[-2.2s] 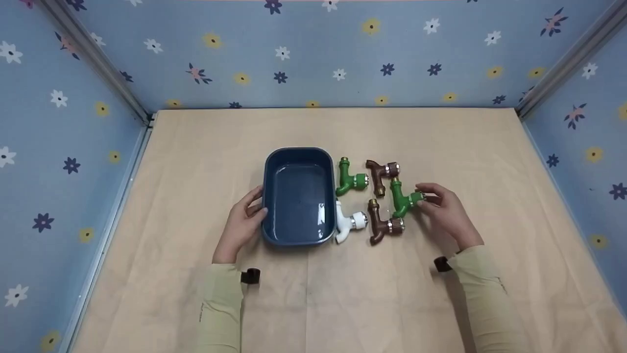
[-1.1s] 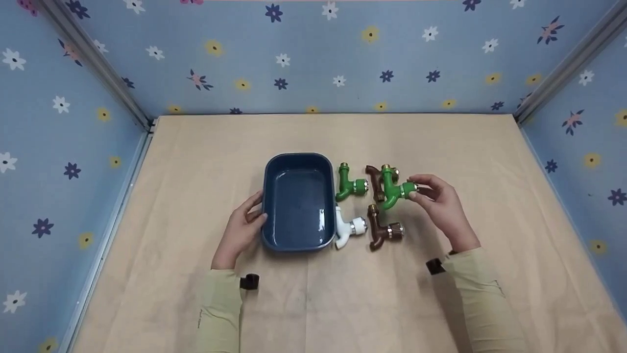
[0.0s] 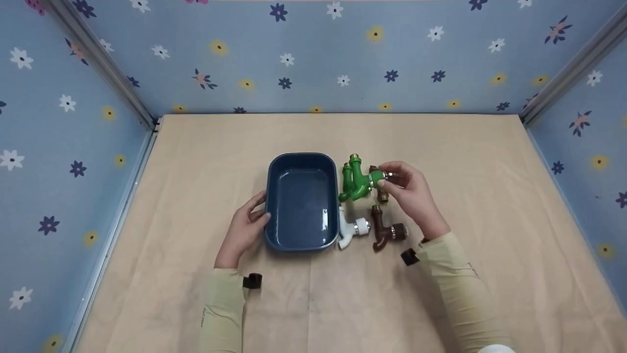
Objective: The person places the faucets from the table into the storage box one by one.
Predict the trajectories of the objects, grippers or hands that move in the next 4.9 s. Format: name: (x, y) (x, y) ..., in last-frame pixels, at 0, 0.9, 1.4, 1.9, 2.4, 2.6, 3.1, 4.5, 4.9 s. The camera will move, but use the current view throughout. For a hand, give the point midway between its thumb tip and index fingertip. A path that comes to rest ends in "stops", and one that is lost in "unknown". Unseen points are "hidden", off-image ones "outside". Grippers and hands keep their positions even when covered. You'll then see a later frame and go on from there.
green faucet: (362, 180) (345, 181) (328, 185) (317, 183) (307, 187) (304, 188) (301, 188) (293, 191) (292, 192)
right hand: (373, 172) (352, 171) (335, 173) (323, 172) (312, 175) (310, 177) (305, 176) (294, 180) (294, 181)

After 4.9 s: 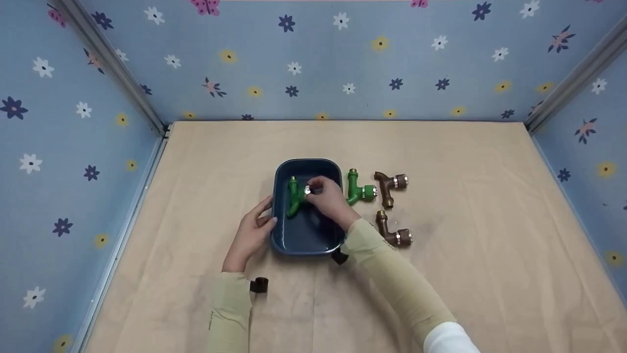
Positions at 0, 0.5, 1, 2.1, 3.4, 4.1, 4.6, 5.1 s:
right hand: (300, 187) (300, 180) (304, 175) (312, 174) (350, 179) (379, 185) (389, 190) (400, 196)

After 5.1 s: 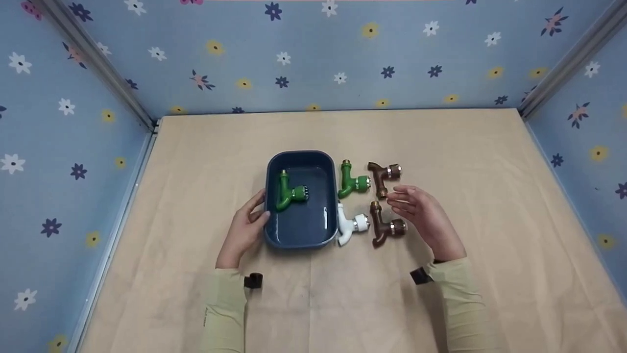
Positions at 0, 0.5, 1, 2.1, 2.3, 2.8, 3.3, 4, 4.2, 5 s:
right hand: (393, 186) (400, 191) (401, 195) (404, 202) (402, 203) (398, 209) (392, 214) stops

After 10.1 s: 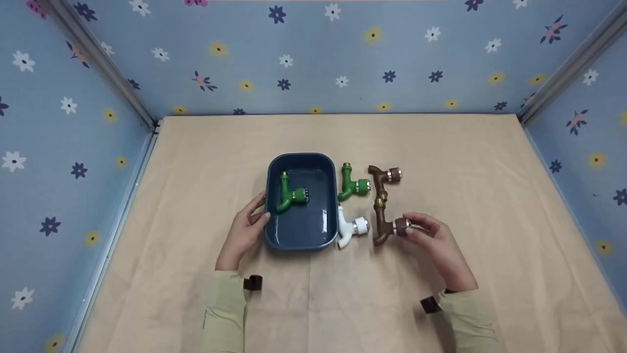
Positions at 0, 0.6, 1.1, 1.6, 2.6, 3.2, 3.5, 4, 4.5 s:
brown faucet: (386, 227) (383, 227) (379, 226) (376, 224) (368, 222) (362, 222) (359, 223) (354, 223) (349, 224)
right hand: (398, 220) (395, 220) (392, 218) (388, 216) (380, 214) (373, 214) (370, 214) (366, 214) (360, 214)

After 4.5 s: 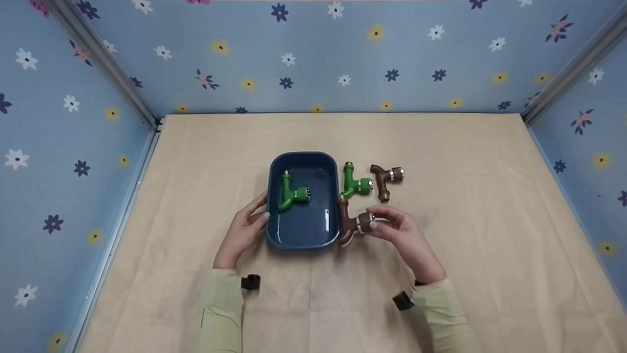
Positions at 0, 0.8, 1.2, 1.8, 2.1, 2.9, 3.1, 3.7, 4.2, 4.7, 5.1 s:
brown faucet: (351, 224) (343, 223) (340, 224) (336, 225) (334, 224) (331, 224) (330, 223) (328, 223) (325, 221) (320, 221) (318, 221)
right hand: (362, 214) (355, 214) (352, 214) (346, 214) (344, 214) (341, 212) (339, 212) (337, 211) (335, 209) (329, 207) (325, 208)

